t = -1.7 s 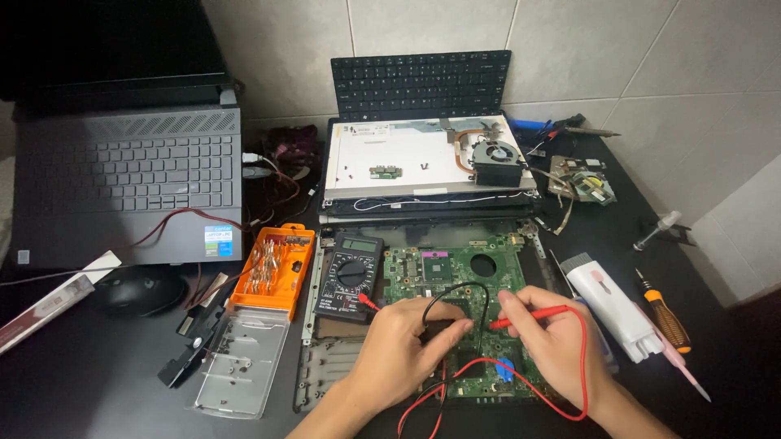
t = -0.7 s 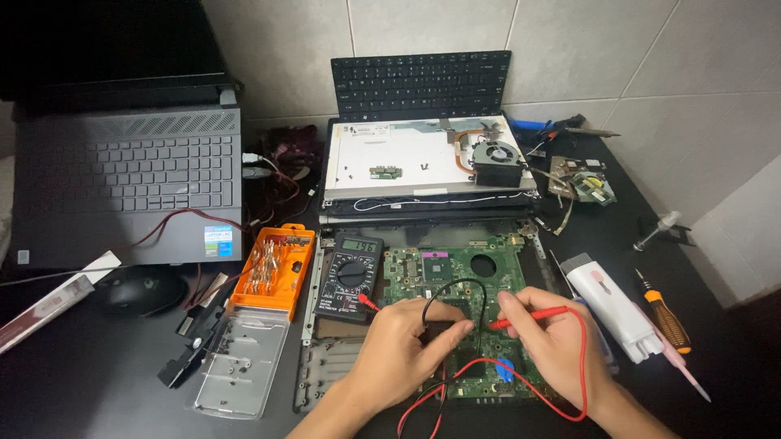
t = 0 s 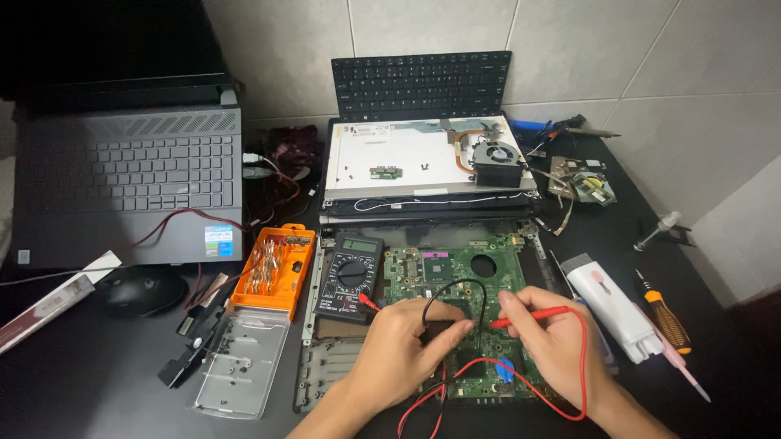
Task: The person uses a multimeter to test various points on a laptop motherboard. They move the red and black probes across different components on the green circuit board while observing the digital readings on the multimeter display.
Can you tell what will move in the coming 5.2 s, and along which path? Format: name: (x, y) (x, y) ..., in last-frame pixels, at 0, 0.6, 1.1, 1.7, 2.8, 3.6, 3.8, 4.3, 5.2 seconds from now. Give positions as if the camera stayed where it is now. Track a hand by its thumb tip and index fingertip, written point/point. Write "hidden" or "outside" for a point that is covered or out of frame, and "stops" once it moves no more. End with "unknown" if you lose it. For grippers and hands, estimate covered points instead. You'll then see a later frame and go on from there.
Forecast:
left hand: (469, 325)/(464, 326) (469, 326)/(466, 327) (470, 326)/(465, 326) (471, 327)/(466, 328) (470, 325)/(465, 329) (470, 326)/(464, 329) (470, 327)/(463, 330) (472, 329)/(465, 330) (453, 307)/(462, 308)
right hand: (504, 297)/(504, 330) (504, 296)/(504, 329) (506, 295)/(504, 328) (505, 295)/(503, 328) (505, 296)/(505, 329) (505, 297)/(504, 330) (504, 296)/(504, 330) (504, 296)/(503, 329) (516, 291)/(494, 305)

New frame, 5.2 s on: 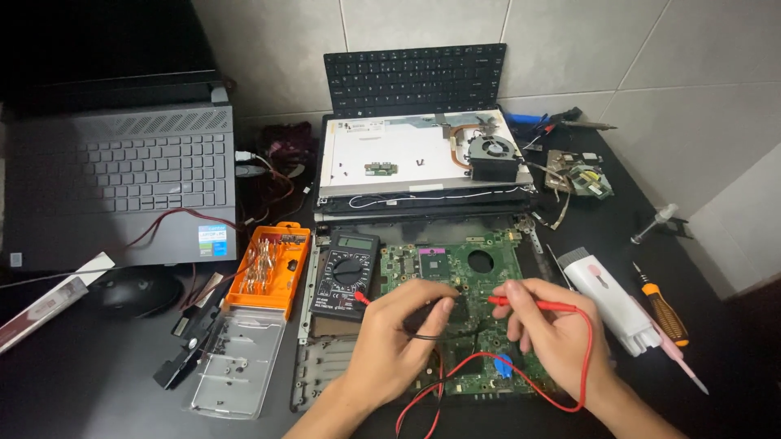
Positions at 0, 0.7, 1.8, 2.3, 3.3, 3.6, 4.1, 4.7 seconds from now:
red multimeter probe: (527, 304) (523, 323) (517, 327) (517, 327) (508, 329) stops
left hand: (449, 304)/(457, 305) (448, 304)/(436, 330) (453, 306)/(420, 336) stops
right hand: (512, 286)/(491, 301) (494, 302)/(502, 333) (487, 314)/(490, 339) (488, 312)/(493, 343) (482, 320)/(478, 333) stops

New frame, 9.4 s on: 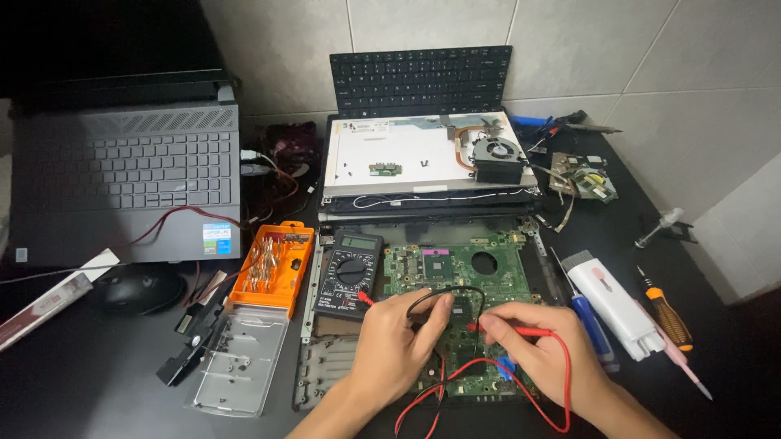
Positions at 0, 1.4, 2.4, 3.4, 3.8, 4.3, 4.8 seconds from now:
red multimeter probe: (511, 330) (511, 334) (510, 332) (510, 332) (511, 331) (511, 332) (527, 307)
left hand: (447, 300)/(419, 331) (448, 300)/(419, 334) (447, 299)/(418, 334) (447, 300)/(421, 333) (447, 299)/(420, 333) (447, 299)/(420, 333) (443, 297)/(439, 302)
right hand: (486, 322)/(480, 330) (486, 321)/(487, 346) (487, 318)/(485, 339) (486, 319)/(484, 339) (486, 319)/(485, 339) (486, 319)/(485, 339) (506, 299)/(499, 304)

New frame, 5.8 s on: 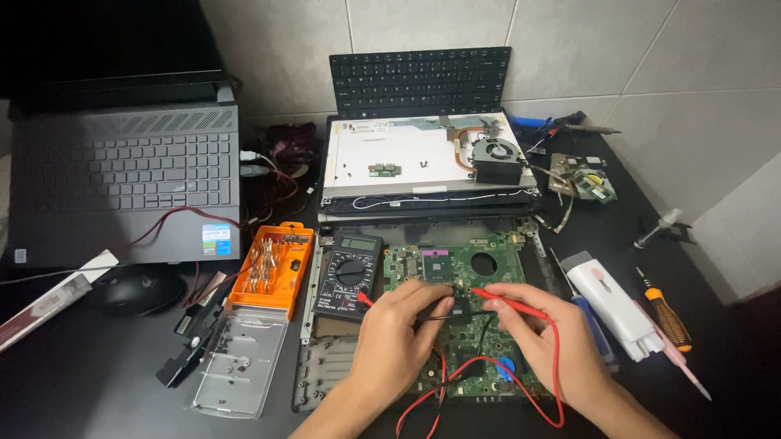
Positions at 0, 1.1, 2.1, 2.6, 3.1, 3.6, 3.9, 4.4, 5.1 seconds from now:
right hand: (497, 305)/(483, 294) (498, 305)/(481, 291) (497, 304)/(480, 292) (497, 303)/(480, 292) (510, 295)/(495, 301) stops

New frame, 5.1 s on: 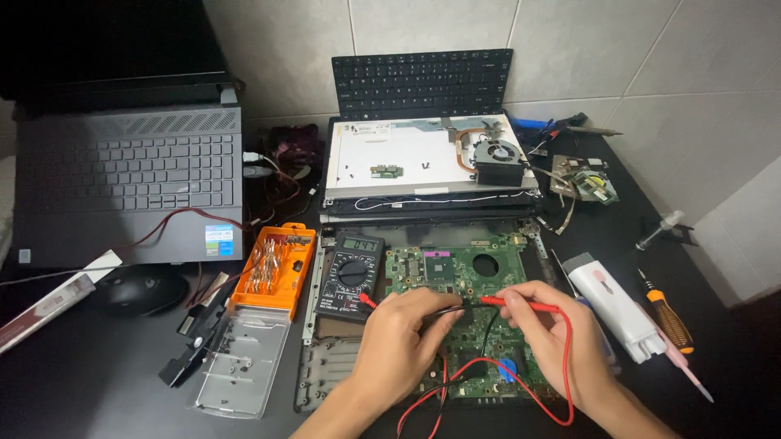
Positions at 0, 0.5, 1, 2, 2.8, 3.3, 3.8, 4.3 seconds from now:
right hand: (510, 298)/(495, 303) (510, 297)/(495, 305) (511, 299)/(496, 304) (512, 300)/(499, 307) (515, 299)/(501, 307) (518, 298)/(503, 314) (514, 295)/(504, 319) (518, 293)/(510, 322)

